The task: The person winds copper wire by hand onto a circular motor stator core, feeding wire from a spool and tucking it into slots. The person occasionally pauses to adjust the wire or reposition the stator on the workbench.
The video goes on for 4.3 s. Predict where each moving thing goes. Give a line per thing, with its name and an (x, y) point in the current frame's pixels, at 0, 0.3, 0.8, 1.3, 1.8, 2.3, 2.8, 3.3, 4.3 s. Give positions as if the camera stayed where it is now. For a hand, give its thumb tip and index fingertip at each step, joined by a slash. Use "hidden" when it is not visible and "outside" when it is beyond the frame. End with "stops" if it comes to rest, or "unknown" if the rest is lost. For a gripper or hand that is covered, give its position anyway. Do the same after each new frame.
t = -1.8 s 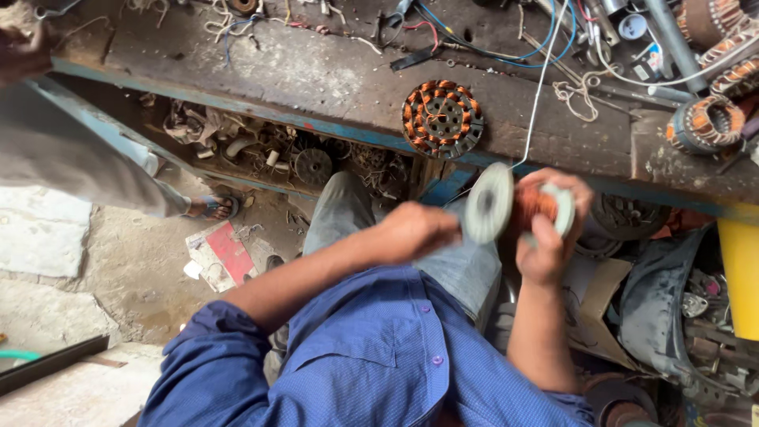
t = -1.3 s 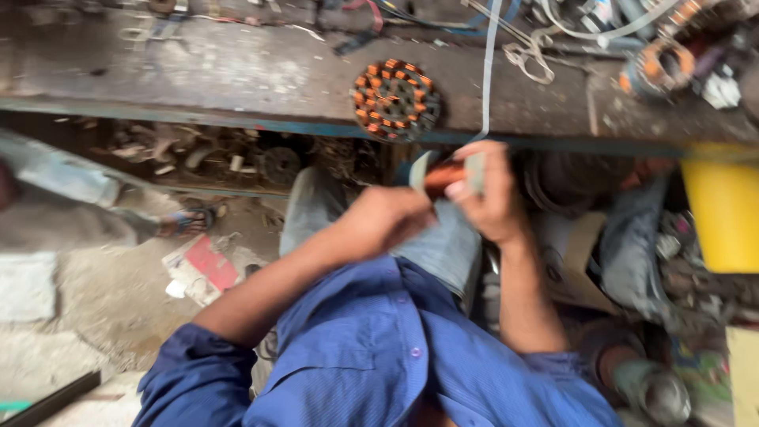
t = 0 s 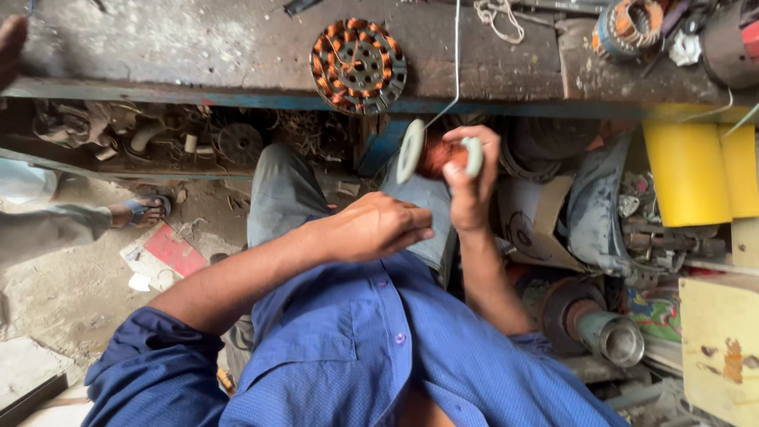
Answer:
spool of copper wire: (440, 155) (425, 196) (421, 197) (468, 141) (436, 153) (417, 221) (436, 213) (460, 167) (472, 129)
left hand: (423, 234)/(414, 228) (409, 160)/(410, 152) (412, 156)/(397, 159) (415, 216)/(409, 213) (412, 197)/(406, 194) (396, 180)/(383, 180) (398, 175)/(389, 170) (390, 178)/(386, 173) (417, 217)/(408, 211)
right hand: (453, 168)/(459, 134) (453, 199)/(441, 158) (437, 203)/(430, 163) (472, 162)/(481, 125) (444, 173)/(456, 135) (438, 212)/(427, 170) (451, 211)/(448, 159) (477, 174)/(472, 127) (470, 156)/(480, 115)

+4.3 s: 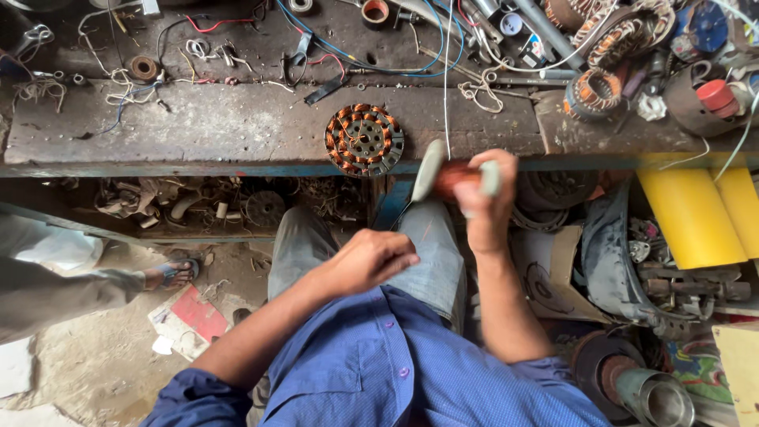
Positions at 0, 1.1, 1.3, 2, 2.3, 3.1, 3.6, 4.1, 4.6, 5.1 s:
spool of copper wire: (457, 179) (428, 255) (521, 188) (468, 178) (417, 266) (531, 219) (448, 210) (558, 153) (473, 200) (455, 220)
loose strand of copper wire: hidden hidden (454, 210) (436, 225) (440, 227) (449, 233) (444, 216) (438, 198) (432, 201) (426, 204)
left hand: (415, 258)/(407, 253) (411, 218)/(398, 213) (431, 239)/(422, 234) (429, 261)/(417, 255) (396, 216)/(393, 213) (422, 258)/(419, 260) (407, 261)/(406, 256) (402, 227)/(405, 225) (420, 224)/(418, 222) (420, 217)/(416, 219)
right hand: (457, 201)/(462, 168) (457, 251)/(448, 214) (490, 195)/(531, 170) (502, 191)/(492, 152) (437, 270)/(420, 230) (549, 217)/(506, 188) (453, 219)/(467, 189) (576, 164)/(540, 136) (517, 193)/(483, 168) (489, 217)/(472, 189)

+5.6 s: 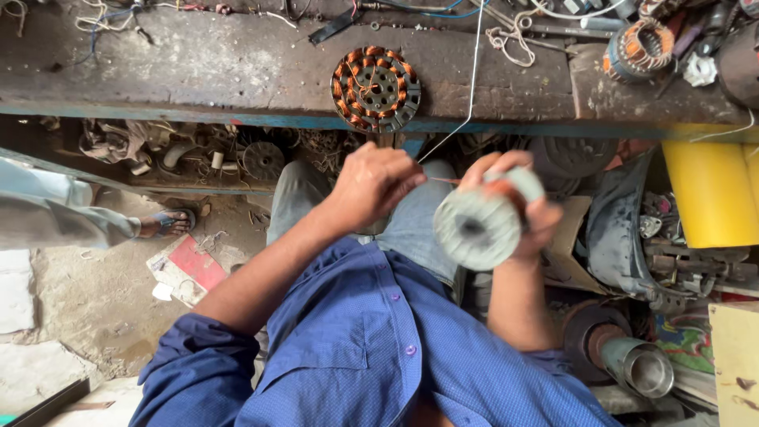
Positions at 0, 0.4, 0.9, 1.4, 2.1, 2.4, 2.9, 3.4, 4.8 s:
spool of copper wire: (489, 216) (495, 158) (481, 169) (477, 180) (486, 237) (536, 166) (593, 64) (580, 64) (580, 64)
loose strand of copper wire: (439, 179) (426, 170) (411, 159) (397, 148) (435, 170) (449, 179) (440, 168) (429, 157) (459, 161)
left hand: (424, 182)/(414, 179) (410, 191)/(416, 173) (401, 194)/(408, 173) (426, 199)/(420, 191) (374, 172)/(363, 169) (418, 203)/(420, 185) (408, 180)/(406, 172) (319, 114)/(314, 93) (268, 37)/(251, 30)
right hand: (535, 201)/(492, 169) (534, 155)/(486, 135) (515, 164)/(487, 155) (516, 173)/(486, 162) (519, 236)/(483, 205) (575, 162)/(543, 134) (590, 70)/(621, 20) (464, 123)/(470, 109) (402, 159)/(399, 151)

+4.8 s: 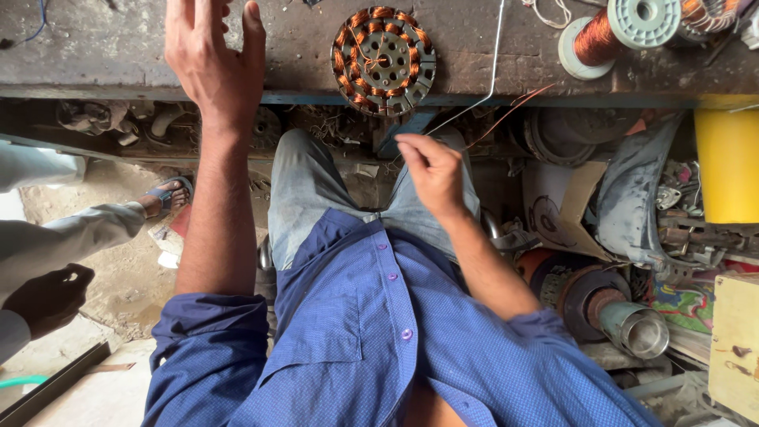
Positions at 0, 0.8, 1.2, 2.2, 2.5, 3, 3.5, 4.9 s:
loose strand of copper wire: (465, 147) (410, 157) (383, 125) (397, 165) (399, 170) (349, 130) (385, 138) (367, 148)
left hand: (246, 14)/(226, 6) (252, 19)/(240, 28) (257, 17)/(241, 30) (283, 65)/(275, 80) (386, 138)/(400, 137) (344, 137)/(350, 149) (381, 165)/(380, 180) (357, 130)/(358, 140)
right hand: (403, 145)/(400, 137) (424, 181)/(410, 168) (375, 137)/(354, 148) (401, 185)/(383, 189) (393, 189)/(385, 191) (415, 176)/(423, 156) (394, 140)/(388, 122) (379, 163)/(375, 156)

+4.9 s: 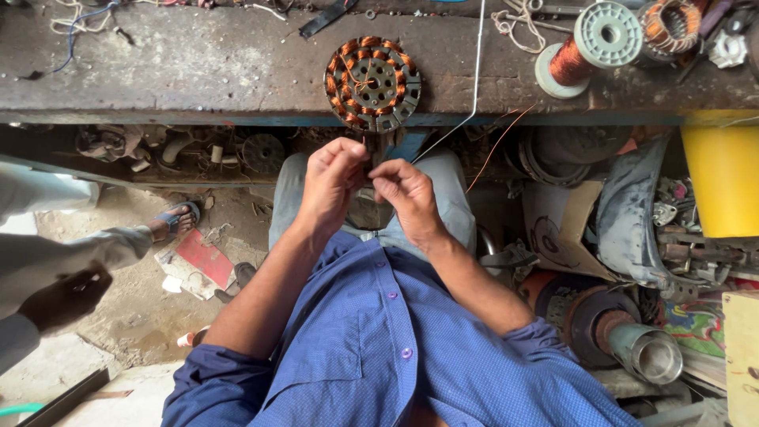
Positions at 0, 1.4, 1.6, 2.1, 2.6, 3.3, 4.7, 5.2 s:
loose strand of copper wire: (366, 164) (367, 153) (365, 148) (356, 134) (378, 149) (386, 153) (385, 130) (373, 139)
left hand: (357, 147)/(358, 156) (362, 142)/(368, 149) (352, 137)/(354, 148) (340, 142)/(343, 157) (377, 179)/(377, 190) (367, 184)/(367, 192) (169, 31)/(168, 44) (168, 32)/(167, 54)
right hand: (379, 179)/(375, 172) (374, 162)/(367, 156) (378, 158)/(375, 141) (374, 157)/(368, 139) (393, 145)/(380, 139) (404, 141)/(393, 137) (398, 139)/(392, 134) (382, 148)/(371, 149)

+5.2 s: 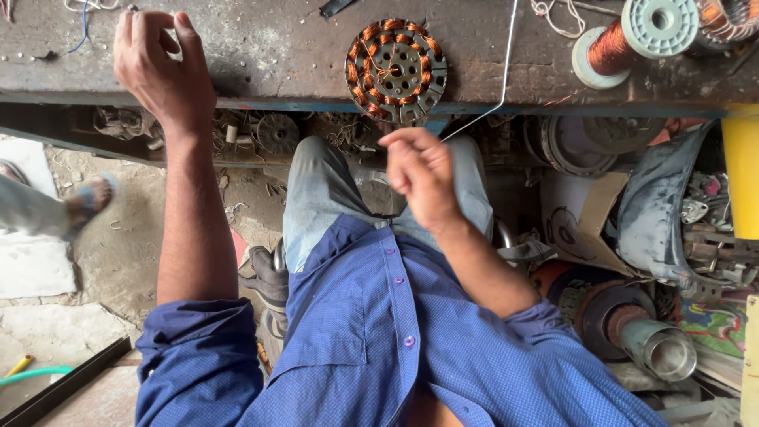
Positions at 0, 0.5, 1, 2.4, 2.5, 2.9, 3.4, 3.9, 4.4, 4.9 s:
round flat stator with copper coils: (395, 71) (395, 71) (395, 71) (395, 71) (395, 71) (395, 71) (395, 71) (388, 66) (363, 81) (366, 77)
loose strand of copper wire: (387, 138) (391, 147) (394, 156) (421, 118) (420, 118) (424, 122) (416, 132) (413, 149) (384, 135) (394, 137)
left hand: (174, 19)/(173, 42) (187, 40)/(179, 52) (215, 65)/(195, 52) (292, 24)/(262, 25) (290, 20)/(263, 27) (280, 18)/(266, 28) (331, 79)/(288, 45) (371, 114)/(375, 95) (341, 121)/(312, 77) (297, 47)/(269, 38)
right hand: (396, 148)/(384, 148) (369, 166)/(372, 134) (372, 178)/(360, 171) (437, 129)/(429, 121) (433, 126)/(431, 114) (440, 120)/(440, 97) (420, 138)/(415, 132) (419, 162)/(414, 157) (397, 154)/(393, 133) (404, 146)/(395, 140)

